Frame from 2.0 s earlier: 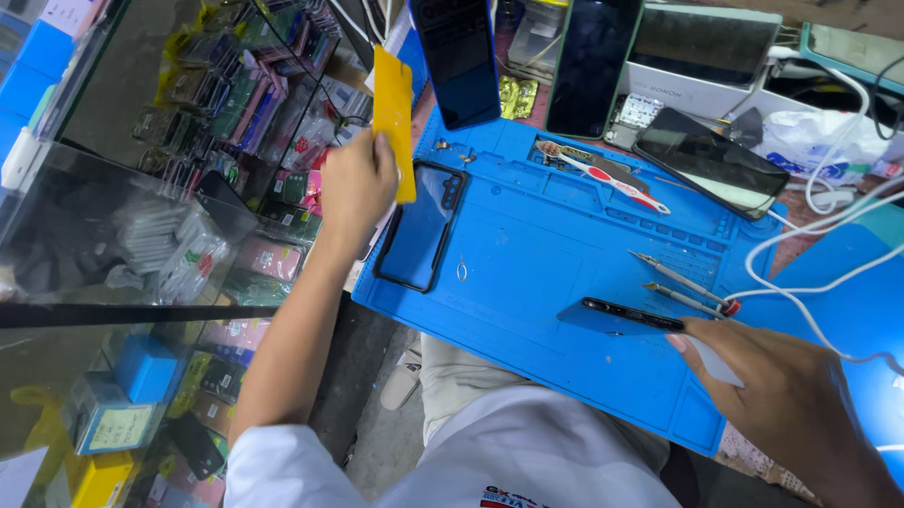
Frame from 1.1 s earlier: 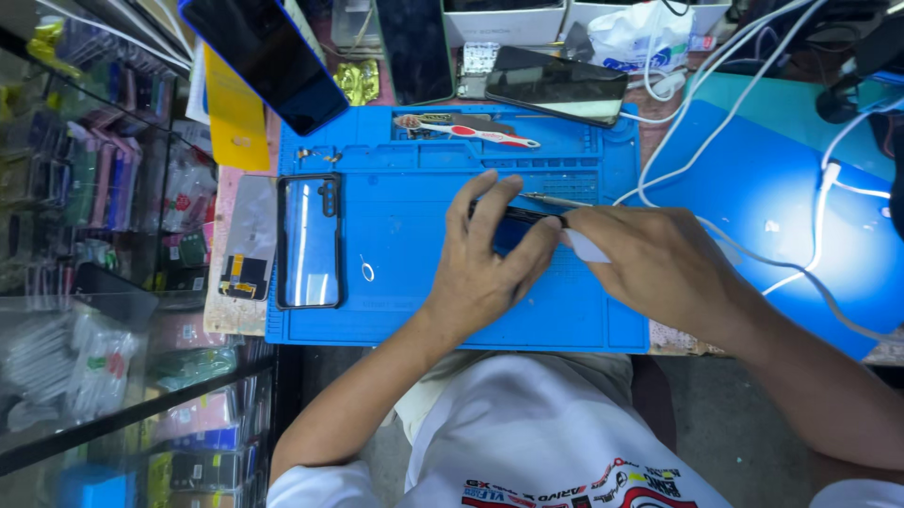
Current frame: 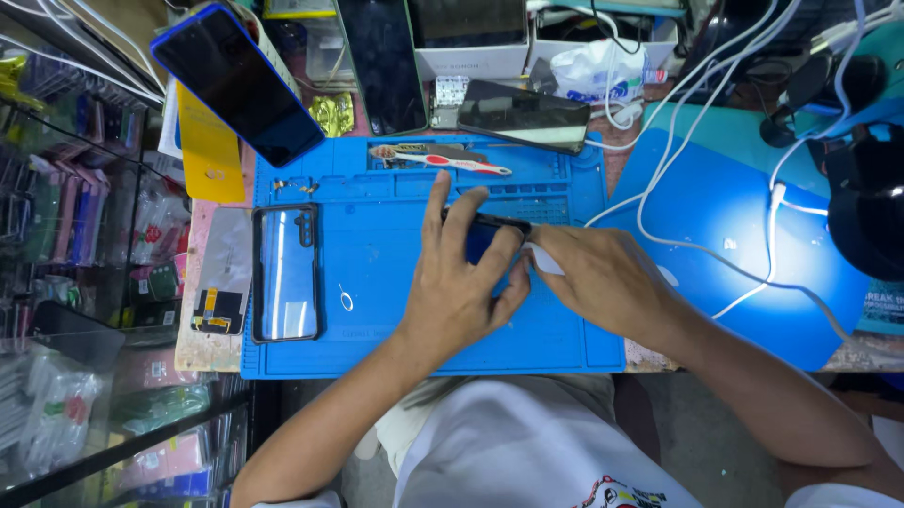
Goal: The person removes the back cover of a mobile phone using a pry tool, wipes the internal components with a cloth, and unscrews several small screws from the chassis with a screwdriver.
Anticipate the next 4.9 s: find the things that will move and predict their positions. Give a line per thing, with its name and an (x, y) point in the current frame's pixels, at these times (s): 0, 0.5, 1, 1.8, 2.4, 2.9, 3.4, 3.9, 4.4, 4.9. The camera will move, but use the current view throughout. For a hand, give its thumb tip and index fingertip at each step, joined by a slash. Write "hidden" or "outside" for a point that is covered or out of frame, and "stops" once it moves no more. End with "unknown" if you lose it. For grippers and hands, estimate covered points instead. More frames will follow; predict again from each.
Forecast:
black phone body under repair: (490, 223) (513, 232) (502, 230) (507, 223) (501, 223) (498, 236) (500, 239) (502, 237) (503, 209) (499, 212)
phone back cover: (484, 244) (502, 248) (498, 245) (504, 238) (498, 237) (495, 249) (498, 250) (499, 248) (498, 232) (491, 237)
white plastic pry card: (547, 260) (561, 263) (564, 266) (570, 257) (564, 258) (559, 267) (564, 270) (564, 269) (565, 242) (554, 242)
white smartphone: (468, 21) (468, 21) (468, 21) outside outside (504, 107) (526, 52) outside outside hidden
left hand: (522, 263)/(519, 231) (499, 269)/(491, 217) (564, 62)/outside (508, 28)/outside (539, 52)/(550, 35) (513, 147)/(518, 163) (538, 105)/(551, 96) outside (452, 176)/(460, 143) (504, 258)/(533, 223)
right hand: (540, 267)/(534, 237) (540, 263)/(553, 253) (543, 264)/(559, 257) (549, 256)/(563, 249) (548, 259)/(554, 241) (542, 269)/(554, 259) (545, 271)/(551, 253) (552, 272)/(549, 247) (545, 246)/(558, 239) (540, 249)/(554, 237)

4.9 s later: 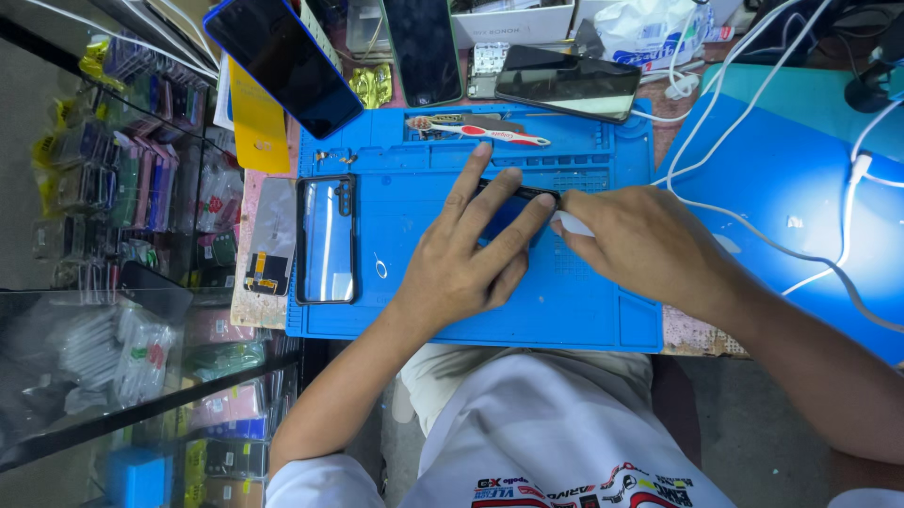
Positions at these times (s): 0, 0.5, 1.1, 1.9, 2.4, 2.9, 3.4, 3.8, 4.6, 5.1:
black phone body under repair: (517, 192) (514, 199) (501, 209) (497, 213) (493, 217) (502, 203) (507, 203) (484, 219) (450, 243) (439, 249)
phone back cover: (508, 217) (512, 223) (504, 229) (496, 227) (488, 227) (495, 212) (503, 210) (479, 226) (448, 252) (437, 257)
white plastic pry card: (575, 224) (561, 231) (555, 253) (654, 274) (560, 263) (568, 262) (655, 285) (641, 278) (609, 272) (609, 273)
left hand: (520, 240)/(549, 203) (539, 235)/(541, 196) (540, 227)/(535, 209) (527, 237)/(557, 194) (530, 241)/(522, 226) (549, 223)/(525, 217) (548, 230)/(535, 213) (514, 246)/(501, 231) (413, 240)/(393, 242) (393, 248)/(372, 249)
right hand: (560, 231)/(576, 219) (557, 245)/(556, 216) (556, 261)/(539, 233) (549, 271)/(549, 257) (552, 265)/(545, 246) (552, 262)/(555, 248) (541, 271)/(548, 251) (532, 270)/(541, 260) (556, 281)/(536, 257) (556, 289)/(543, 267)

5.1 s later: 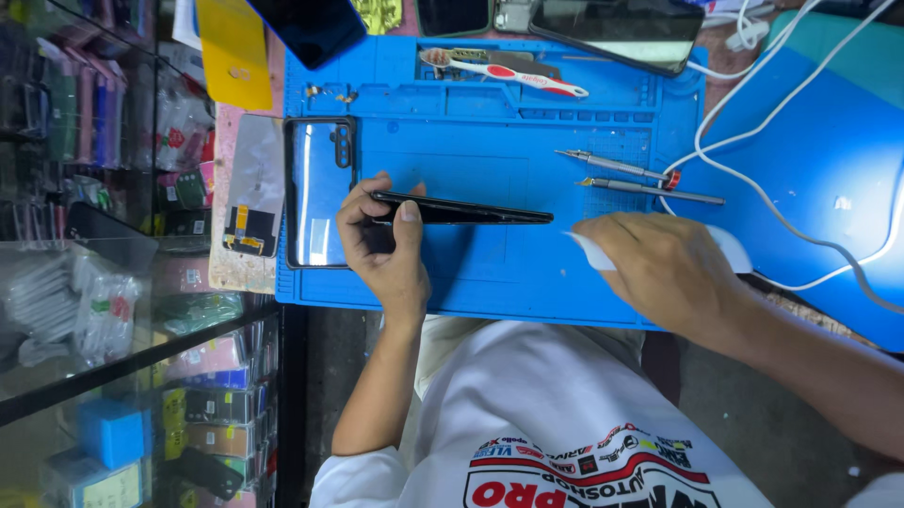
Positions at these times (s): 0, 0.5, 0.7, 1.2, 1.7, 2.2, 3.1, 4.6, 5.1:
black phone body under repair: (463, 209) (470, 221) (465, 218) (465, 219) (479, 215) (480, 212) (479, 199) (600, 182) (590, 194)
phone back cover: (460, 219) (466, 232) (462, 230) (462, 231) (471, 233) (474, 233) (473, 234) (570, 200) (561, 214)
white plastic pry card: (657, 250) (586, 253) (579, 255) (574, 252) (692, 256) (692, 246) (675, 242) (597, 102) (592, 107)
left hand: (410, 205)/(386, 205) (417, 219)/(395, 216) (411, 217)/(390, 215) (409, 220)/(389, 214) (424, 230)/(404, 218) (421, 230)/(404, 211) (420, 237)/(400, 194) (617, 244)/(582, 119) (595, 229)/(574, 130)
right hand: (593, 262)/(581, 237) (562, 250)/(567, 236) (567, 255)/(562, 234) (557, 255)/(562, 242) (573, 249)/(577, 223) (572, 240)/(574, 222) (575, 240)/(571, 221) (620, 145)/(602, 113) (607, 150)/(594, 117)

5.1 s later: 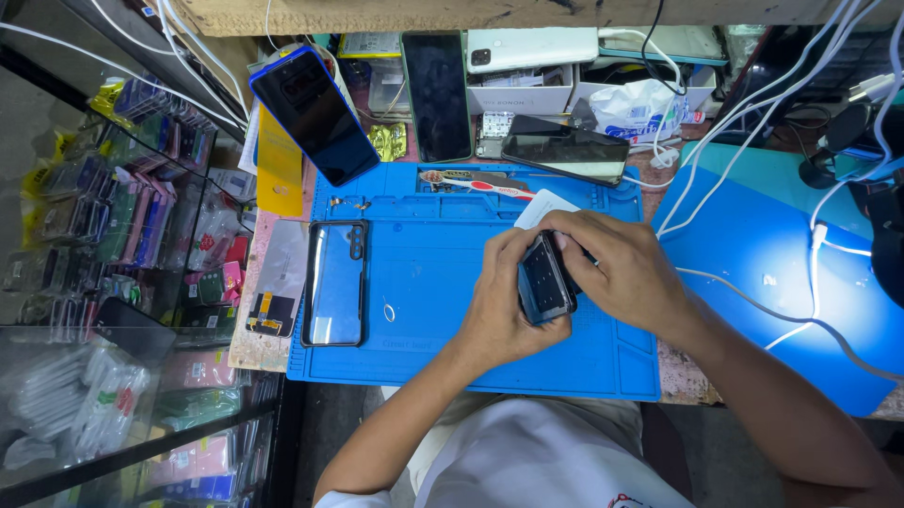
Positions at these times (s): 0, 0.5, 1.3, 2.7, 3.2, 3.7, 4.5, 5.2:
black phone body under repair: (551, 275) (551, 277) (519, 231) (526, 229) (533, 231) (524, 236) (523, 230) (540, 219)
phone back cover: (530, 292) (530, 293) (523, 274) (543, 256) (541, 261) (530, 264) (530, 258) (507, 279)
white plastic pry card: (544, 210) (549, 210) (557, 209) (604, 248) (586, 260) (568, 266) (554, 284) (653, 228)
left hand: (561, 306)/(532, 227) (567, 314)/(532, 233) (457, 287)/(502, 238) (522, 256)/(541, 230) (523, 257)/(544, 231) (518, 265)/(535, 242) (540, 282)/(538, 231) (520, 307)/(519, 241)
right hand: (559, 241)/(546, 217) (558, 245)/(537, 227) (540, 252)/(546, 235) (606, 264)/(592, 219) (603, 275)/(590, 239) (580, 276)/(587, 260) (564, 289)/(561, 272) (534, 238)/(526, 212)

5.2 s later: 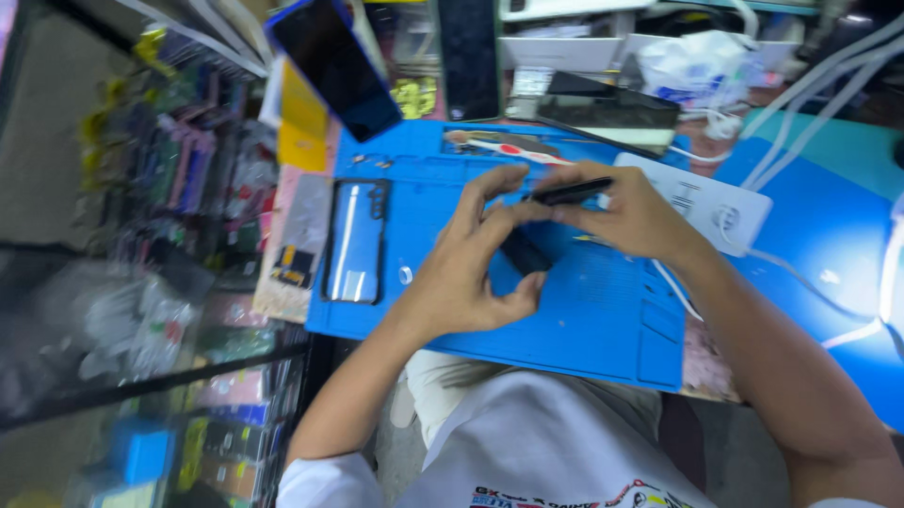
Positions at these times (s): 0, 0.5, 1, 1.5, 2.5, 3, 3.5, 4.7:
black phone body under repair: (571, 190) (616, 202) (572, 239) (565, 238) (517, 246) (549, 276) stops
phone back cover: (523, 251) (356, 250) (344, 240) (349, 231) stops
white plastic pry card: (695, 206) (698, 181) stops
black smartphone with glossy screen: (607, 114) (607, 114) (607, 114) (607, 114) (607, 114) (607, 114) (607, 114) (632, 106)
silver craft knife: hidden hidden (663, 255) (663, 255) (663, 255) (750, 237) (703, 221) (759, 95)
left hand: (536, 282)/(539, 211) (356, 308)/(317, 259) (369, 301)/(326, 252) (559, 311)/(514, 216) (512, 298)/(475, 204) (525, 326)/(528, 232) (600, 258)/(612, 205) (598, 134)/(645, 68)
right hand: (562, 210)/(555, 182) (607, 193)/(617, 154) (631, 207)/(581, 193) (642, 225)/(575, 203) (658, 262)/(677, 222) (695, 238)/(703, 223) (714, 225)/(722, 212) (773, 114)/(784, 103)

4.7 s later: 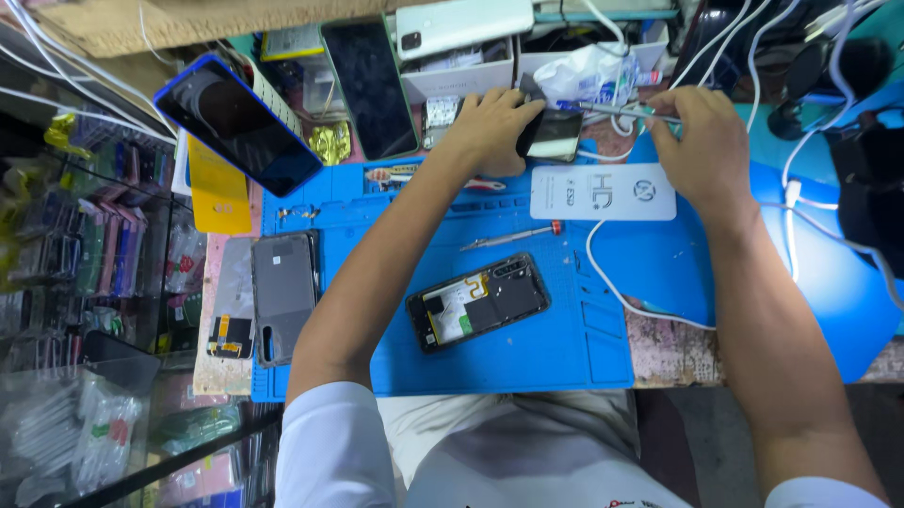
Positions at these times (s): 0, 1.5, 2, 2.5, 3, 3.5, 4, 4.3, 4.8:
white plastic pry card: (603, 192) (603, 192) (603, 192) (603, 192) (603, 192) (603, 192) (595, 152) (571, 153) (571, 153)
screwdriver with red cap: (513, 237) (513, 237) (513, 237) (513, 237) (513, 237) (512, 231) (508, 228) (501, 203) (486, 228)
silver craft knife: (629, 113) hidden hidden (600, 120) stops
right hand: (652, 124)/(658, 114) (604, 33)/(618, 9) (609, 95)/(613, 56) (575, 415)/(562, 419) (529, 487)/(524, 477) (565, 222)/(563, 207) (546, 224)/(542, 205) (540, 208)/(538, 195) (489, 230)/(504, 214)

